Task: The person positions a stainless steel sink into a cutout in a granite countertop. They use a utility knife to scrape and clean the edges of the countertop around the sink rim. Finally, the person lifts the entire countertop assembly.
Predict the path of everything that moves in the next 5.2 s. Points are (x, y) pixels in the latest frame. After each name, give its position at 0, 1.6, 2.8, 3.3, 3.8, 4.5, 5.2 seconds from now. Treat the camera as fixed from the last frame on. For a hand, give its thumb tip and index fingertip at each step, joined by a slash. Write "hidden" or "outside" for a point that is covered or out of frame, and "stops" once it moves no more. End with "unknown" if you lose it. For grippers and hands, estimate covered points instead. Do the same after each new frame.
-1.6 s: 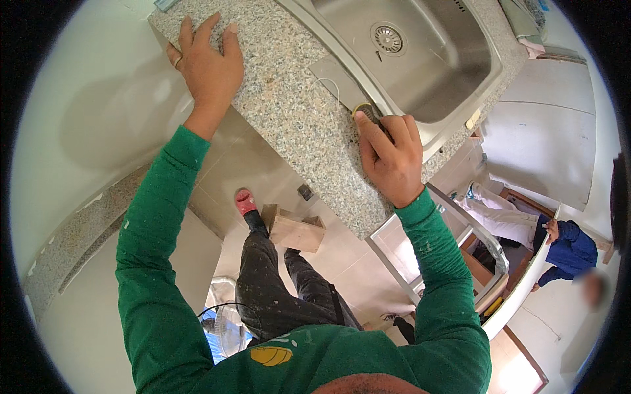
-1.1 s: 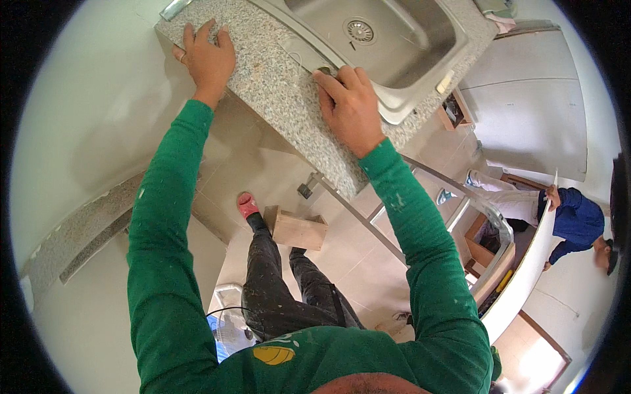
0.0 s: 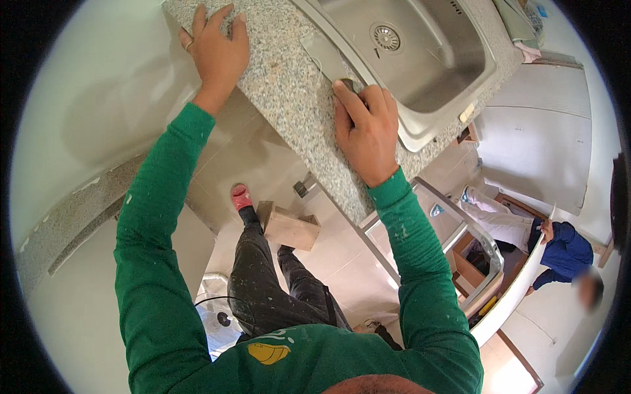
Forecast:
putty knife with black and yellow handle: (341, 81) (330, 68) (299, 50) (325, 52) (319, 49) (299, 41) (319, 41)
left hand: (239, 20)/(229, 5) (248, 20)/(241, 9) (234, 13)/(226, 3) (239, 18)/(232, 7) (238, 21)/(231, 8) (230, 21)/(228, 5) (224, 23)/(226, 5)
right hand: (341, 105)/(339, 85) (331, 86)/(329, 70) (287, 71)/(288, 57) (322, 77)/(321, 60) (324, 72)/(318, 55) (292, 63)/(291, 49) (323, 68)/(317, 48)

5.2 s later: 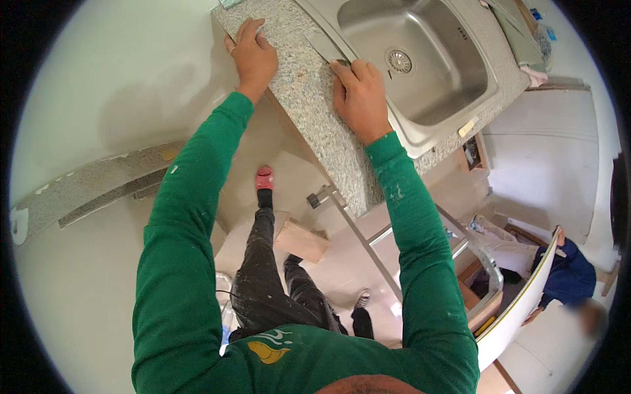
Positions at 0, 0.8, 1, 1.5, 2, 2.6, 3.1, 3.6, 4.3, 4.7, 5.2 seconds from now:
putty knife with black and yellow handle: (337, 60) (326, 55) (327, 50) (318, 46) (326, 49) (314, 39) (286, 32) (313, 38) (308, 31) (304, 30) (303, 26)
left hand: (261, 37)/(264, 22) (265, 41)/(267, 25) (267, 40)/(269, 24) (256, 36)/(254, 18) (257, 40)/(256, 20) (260, 41)/(256, 20) (250, 38)/(248, 17) (257, 40)/(257, 20) (256, 43)/(252, 22) (260, 41)/(254, 22) (249, 38)/(246, 18)
right hand: (339, 83)/(335, 66) (331, 76)/(325, 59) (324, 71)/(321, 53) (314, 67)/(314, 52) (329, 67)/(324, 53) (315, 59)/(310, 44) (277, 49)/(285, 42) (311, 54)/(308, 41) (310, 46)/(307, 37) (296, 41)/(297, 32) (304, 42)/(301, 32)

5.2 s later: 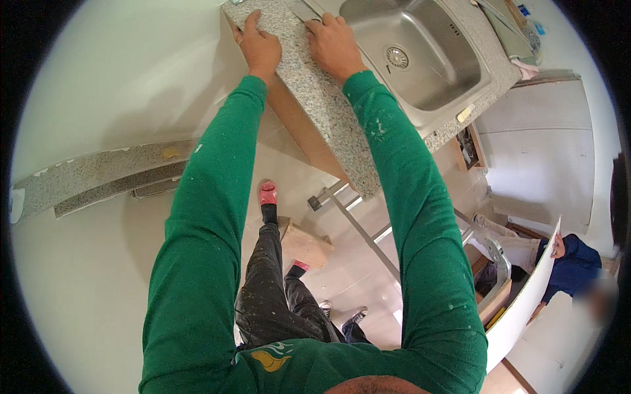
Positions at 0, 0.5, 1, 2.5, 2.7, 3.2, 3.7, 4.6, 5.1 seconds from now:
putty knife with black and yellow handle: (312, 21) (315, 22) (305, 16) (309, 15) (302, 14) (299, 14) (298, 14) (307, 16) (297, 16)
left hand: (259, 32)/(257, 12) (269, 32)/(265, 13) (267, 34)/(264, 16) (269, 33)/(265, 15) (267, 35)/(265, 15) (271, 28)/(267, 12) (273, 30)/(264, 14) (274, 38)/(262, 17) (270, 40)/(257, 23)
right hand: (312, 35)/(309, 26) (315, 33)/(313, 25) (303, 27)/(303, 20) (306, 24)/(305, 17) (299, 24)/(300, 17) (298, 26)/(304, 16) (297, 28)/(307, 16) (313, 29)/(317, 20) (296, 30)/(302, 21)

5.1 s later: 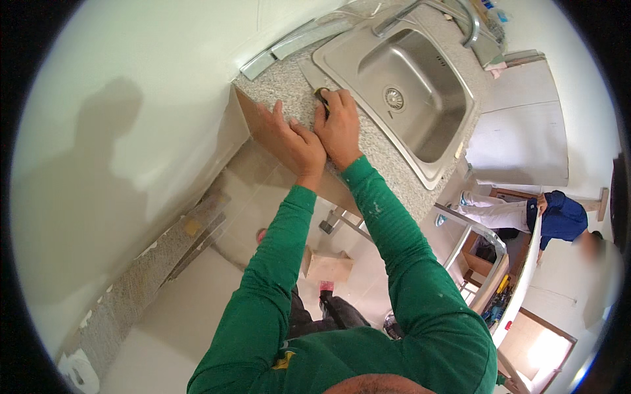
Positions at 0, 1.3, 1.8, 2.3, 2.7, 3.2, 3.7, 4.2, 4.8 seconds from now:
putty knife with black and yellow handle: (321, 92) (316, 83) (319, 89) (319, 89) (319, 89) (319, 89) (319, 89) (319, 89) (312, 80)
left hand: (296, 120)/(279, 101) (332, 97)/(334, 78) (349, 96)/(352, 79) (292, 98)/(299, 80) (292, 111)/(294, 87) (297, 116)/(298, 92) (294, 112)/(293, 94) (284, 109)/(280, 98) (323, 103)/(313, 84)
right hand: (320, 106)/(324, 94) (419, 151)/(422, 146) (418, 146)/(420, 142) (427, 151)/(435, 141) (328, 123)/(339, 94) (323, 102)/(331, 77) (323, 100)/(333, 74) (307, 97)/(306, 75) (428, 142)/(439, 133)

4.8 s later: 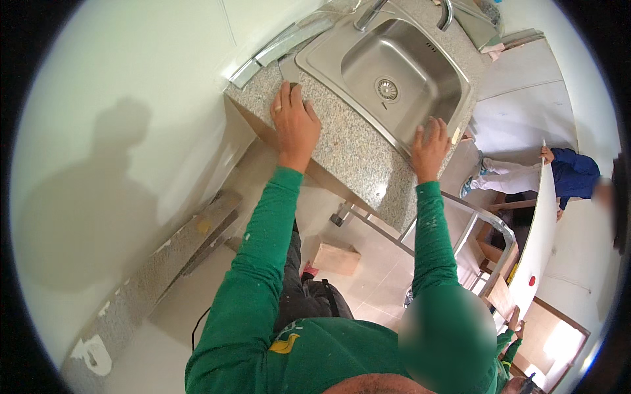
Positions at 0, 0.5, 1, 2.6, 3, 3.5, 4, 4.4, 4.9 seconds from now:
putty knife with black and yellow handle: (292, 83) (279, 82) (275, 84) (281, 89) stops
stainless steel sink: (391, 83) (389, 82) (389, 83) (390, 85) (393, 86) (390, 81) (384, 73) (388, 77) (409, 75)
left hand: (306, 102)/(295, 86) (283, 99)/(283, 84) (275, 110)/(278, 91) (343, 138)/(350, 116) (378, 140)/(375, 120) (374, 139)/(367, 115) (360, 132)/(357, 111) (359, 130)/(357, 109) (395, 134)/(389, 109)
right hand: (417, 128)/(428, 118) (413, 132)/(418, 127) (413, 137)/(415, 135) (413, 145)/(413, 141) (432, 140)/(436, 134) (439, 132)/(439, 134) (432, 129)/(434, 133) (435, 130)/(437, 135) (445, 136)/(449, 135)

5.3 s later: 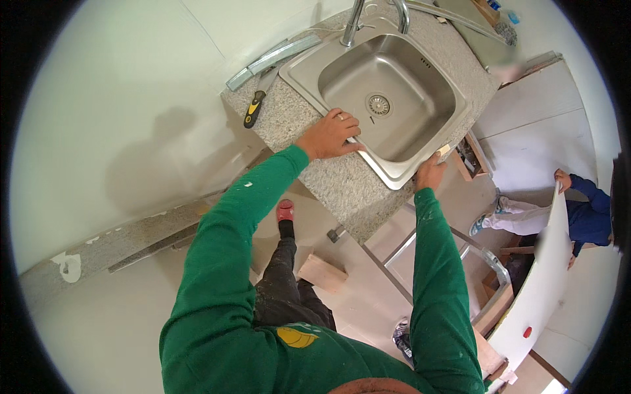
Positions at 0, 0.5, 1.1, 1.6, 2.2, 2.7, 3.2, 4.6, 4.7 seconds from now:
stainless steel sink: (381, 99) (370, 117) (362, 135) hidden hidden (394, 174) (411, 156) (376, 176) (376, 176)
short metal channel strip: (241, 79) (279, 50) (297, 93) (365, 210) (384, 202) (390, 206) (382, 206) (396, 205) (395, 204)
left hand: (360, 148)/(354, 130) (265, 59)/(264, 54) (270, 105)/(272, 96) (335, 215)/(331, 210) (354, 217)/(358, 213) (373, 239)/(373, 225) (386, 242)/(385, 215) (389, 238)/(390, 211) (389, 237)/(391, 211)
right hand: (438, 150)/(438, 161) (432, 151)/(438, 160) (436, 147)/(438, 156) (437, 140)/(441, 148) (438, 144)/(446, 149) (440, 143)/(448, 152) (441, 142)/(437, 148) (395, 208)/(390, 209) (391, 205)/(389, 205)

